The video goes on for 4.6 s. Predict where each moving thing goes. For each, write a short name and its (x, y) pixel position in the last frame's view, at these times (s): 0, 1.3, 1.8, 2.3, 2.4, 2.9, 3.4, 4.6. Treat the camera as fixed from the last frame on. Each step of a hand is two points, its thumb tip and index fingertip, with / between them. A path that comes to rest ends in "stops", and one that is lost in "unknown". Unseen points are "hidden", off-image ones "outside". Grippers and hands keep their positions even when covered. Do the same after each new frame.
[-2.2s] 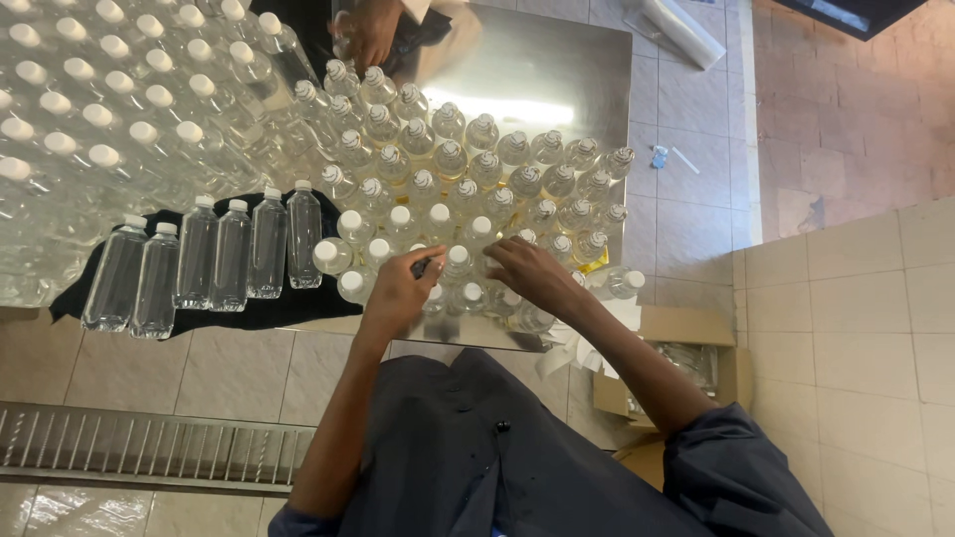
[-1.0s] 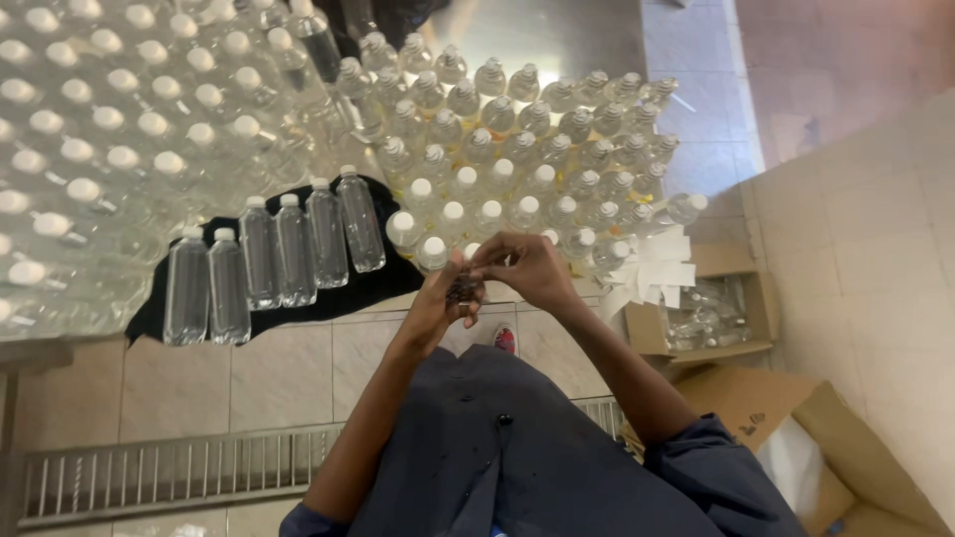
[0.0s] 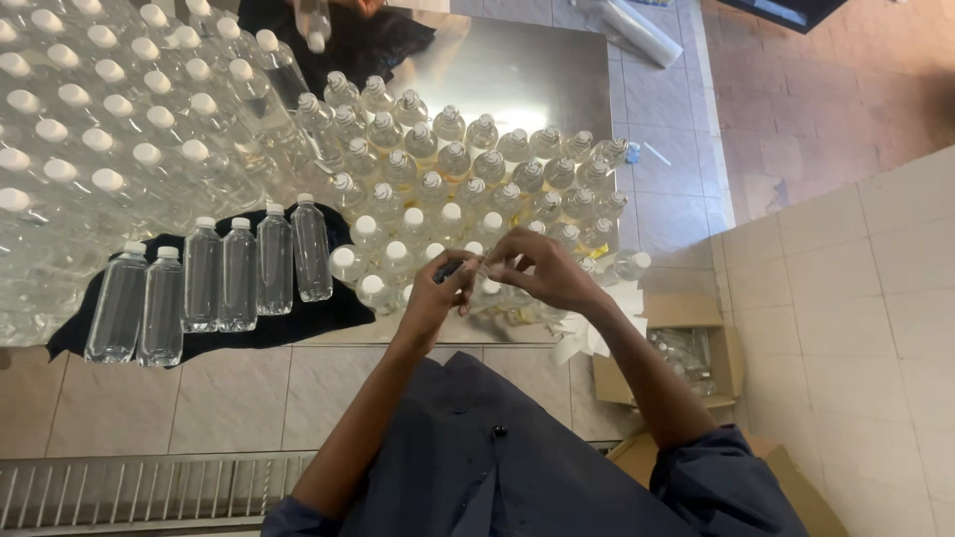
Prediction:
stack of dark printed cap seals: (448, 270) (467, 218) (470, 220) (427, 242) (417, 249) (382, 271) (402, 325) (429, 270)
clear plastic cap seal: (482, 268) (490, 215) stops
left hand: (475, 265)/(480, 262) (487, 217)/(484, 211) (482, 226)/(482, 216) (445, 247)/(452, 233) (433, 253)/(441, 239) (405, 259)/(419, 255) (387, 285)/(429, 307) (458, 264)/(463, 264)
right hand: (488, 277)/(490, 263) (497, 221)/(497, 217) (499, 233)/(491, 209) (494, 240)/(483, 218) (494, 240)/(484, 218) (497, 232)/(484, 204) (404, 323)/(401, 311) (468, 286)/(475, 275)

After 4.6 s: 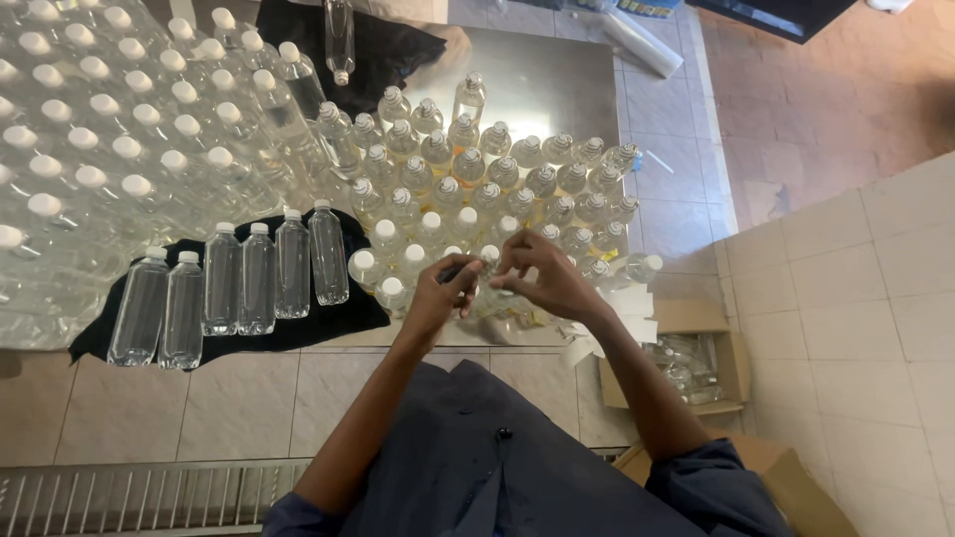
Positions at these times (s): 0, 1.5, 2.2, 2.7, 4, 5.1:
stack of dark printed cap seals: (451, 272) hidden (402, 280) (414, 331) (399, 321) (443, 283)
clear plastic cap seal: (488, 272) (482, 250) (480, 258) hidden hidden hidden
clear plastic cap seal: hidden hidden hidden hidden (438, 321) (466, 282)
left hand: (479, 265)/(484, 266) (488, 256)/(484, 245) (419, 276)/(427, 260) (398, 288)/(445, 300) (431, 309)/(433, 313) (459, 278)/(458, 280)
right hand: (490, 286)/(497, 276) (485, 266)/(486, 260) (485, 274)/(481, 253) (415, 333)/(417, 315) (445, 333)/(448, 325) (476, 283)/(482, 282)

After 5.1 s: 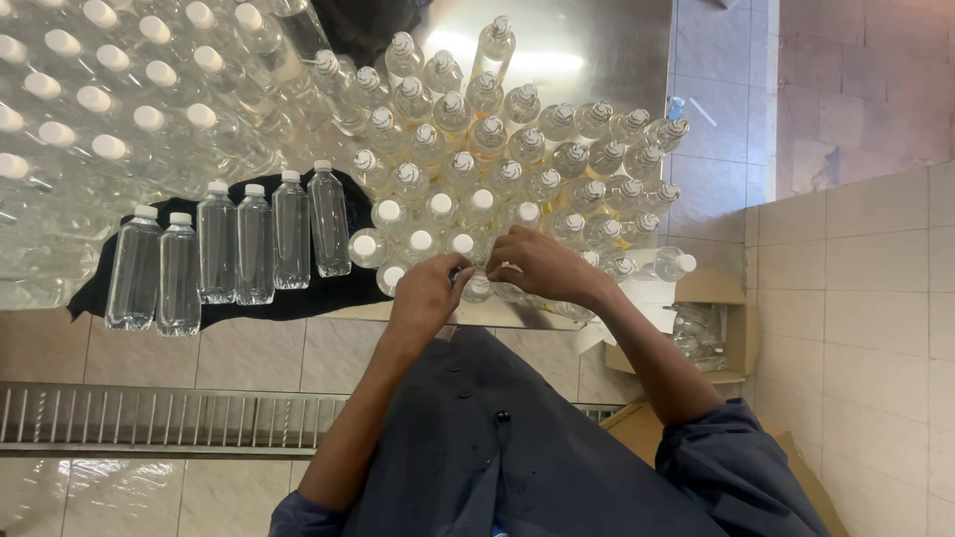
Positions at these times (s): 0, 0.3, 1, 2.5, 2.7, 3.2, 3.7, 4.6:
stack of dark printed cap seals: (454, 273) (453, 286) (450, 296) (346, 330) (358, 308) (439, 227) (444, 244) (406, 249)
clear plastic cap seal: hidden hidden hidden (378, 338) (400, 322) (470, 223) (461, 235) (462, 244)
left hand: (471, 270)/(470, 269) (469, 287)/(468, 284) (464, 289)/(460, 272) (381, 332)/(386, 340) (395, 309)/(400, 312) (461, 219)/(462, 218) (456, 238)/(456, 239) (429, 242)/(435, 236)
right hand: (489, 281)/(497, 280) (481, 299)/(488, 294) (495, 294)/(483, 281) (373, 343)/(377, 338) (400, 331)/(410, 325) (478, 233)/(485, 227) (472, 245)/(473, 238) (472, 257)/(458, 240)

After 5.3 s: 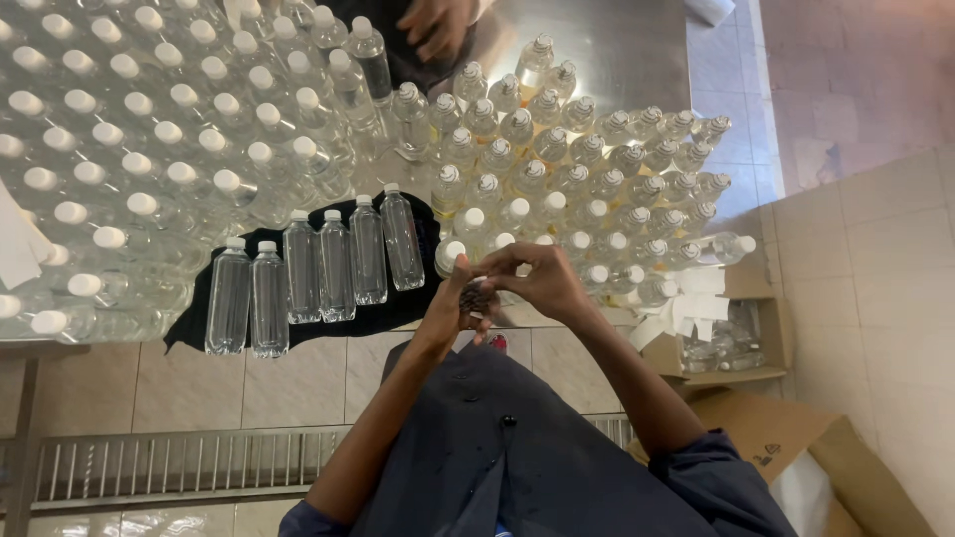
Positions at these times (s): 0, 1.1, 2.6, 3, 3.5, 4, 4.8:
stack of dark printed cap seals: (475, 298) (527, 232) hidden (468, 247) (440, 278) (441, 297) (409, 349)
clear plastic cap seal: hidden (570, 232) (553, 185) (559, 202) hidden hidden hidden
left hand: (462, 258)/(504, 272) (559, 234)/(559, 232) (544, 193)/(550, 188) (488, 238)/(494, 225) (461, 272)/(472, 258) (414, 257)/(466, 258) (400, 310)/(442, 333)
right hand: (481, 287)/(481, 266) (572, 237)/(572, 233) (562, 214)/(564, 196) (553, 220)/(553, 198) (553, 233)/(551, 200) (482, 278)/(482, 254) (416, 335)/(411, 320)

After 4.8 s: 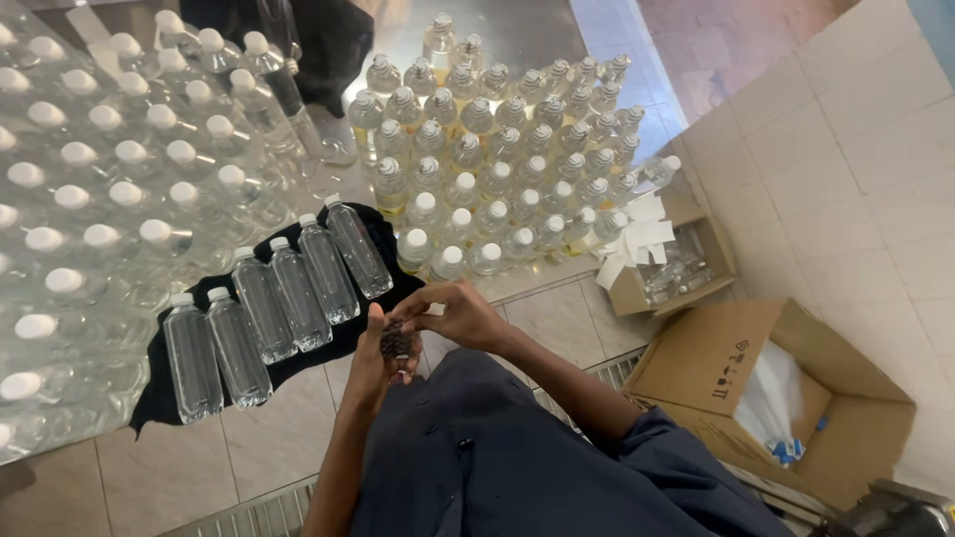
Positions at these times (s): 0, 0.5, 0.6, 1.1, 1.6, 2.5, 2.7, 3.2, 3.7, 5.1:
stack of dark printed cap seals: (395, 345) (394, 327) (400, 318) (449, 247) (435, 169) hidden hidden (446, 198) (415, 212) (403, 344)
clear plastic cap seal: hidden (423, 315) (433, 307) (480, 238) (473, 165) (454, 183) (456, 184) (460, 187) hidden hidden
left hand: (375, 309)/(422, 321) (418, 314)/(428, 322) (427, 309)/(436, 311) (477, 243)/(477, 249) (470, 158)/(459, 161) (452, 191)/(452, 187) (452, 197)/(450, 199) (455, 193)/(452, 193) (444, 191)/(444, 193) (429, 327)/(435, 336)
right hand: (400, 324)/(390, 312) (424, 313)/(426, 310) (434, 302)/(436, 300) (484, 238)/(482, 234) (486, 171)/(488, 169) (470, 188)/(469, 178) (473, 186)/(461, 170) (470, 198)/(466, 181) (474, 205)/(454, 179) (427, 324)/(423, 316)

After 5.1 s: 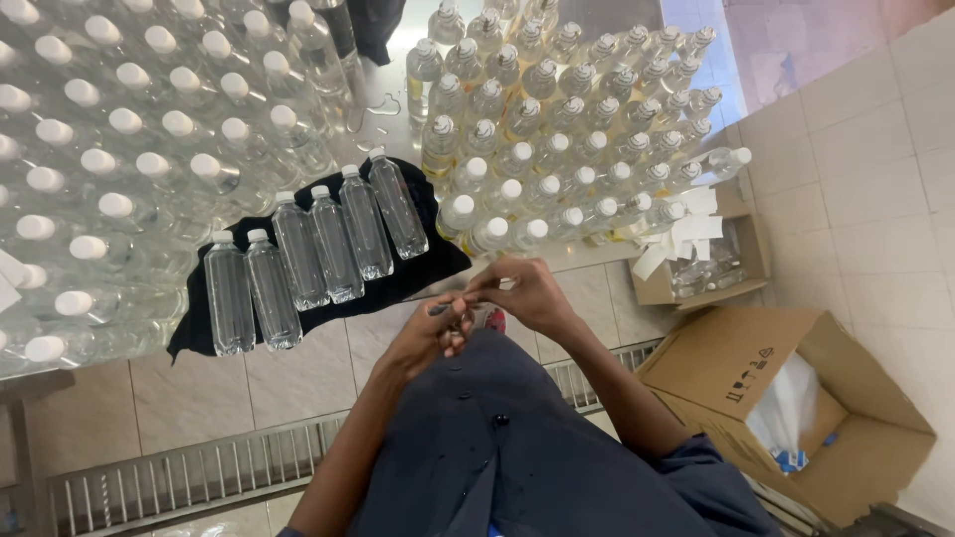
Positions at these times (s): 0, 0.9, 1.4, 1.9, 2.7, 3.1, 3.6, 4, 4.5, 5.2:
stack of dark printed cap seals: (440, 310) (501, 258) (513, 266) (507, 227) (510, 243) (514, 246) (499, 269) (479, 293) (451, 328) (448, 304)
clear plastic cap seal: (467, 298) (542, 256) (552, 261) (541, 215) (534, 226) (539, 228) (539, 228) hidden hidden hidden
left hand: (468, 298)/(472, 306) (531, 250)/(532, 260) (540, 260)/(540, 264) (526, 209)/(528, 200) (527, 229)/(529, 221) (530, 235)/(530, 223) (489, 235)/(508, 233) (451, 262)/(499, 260) (433, 291)/(476, 310) (475, 295)/(477, 299)
right hand: (470, 296)/(467, 287) (553, 251)/(556, 248) (559, 255)/(560, 251) (552, 215)/(555, 207) (544, 238)/(547, 232) (548, 234)/(540, 220) (547, 239)/(534, 218) (478, 303)/(480, 288) (456, 307)/(449, 299) (482, 296)/(483, 293)

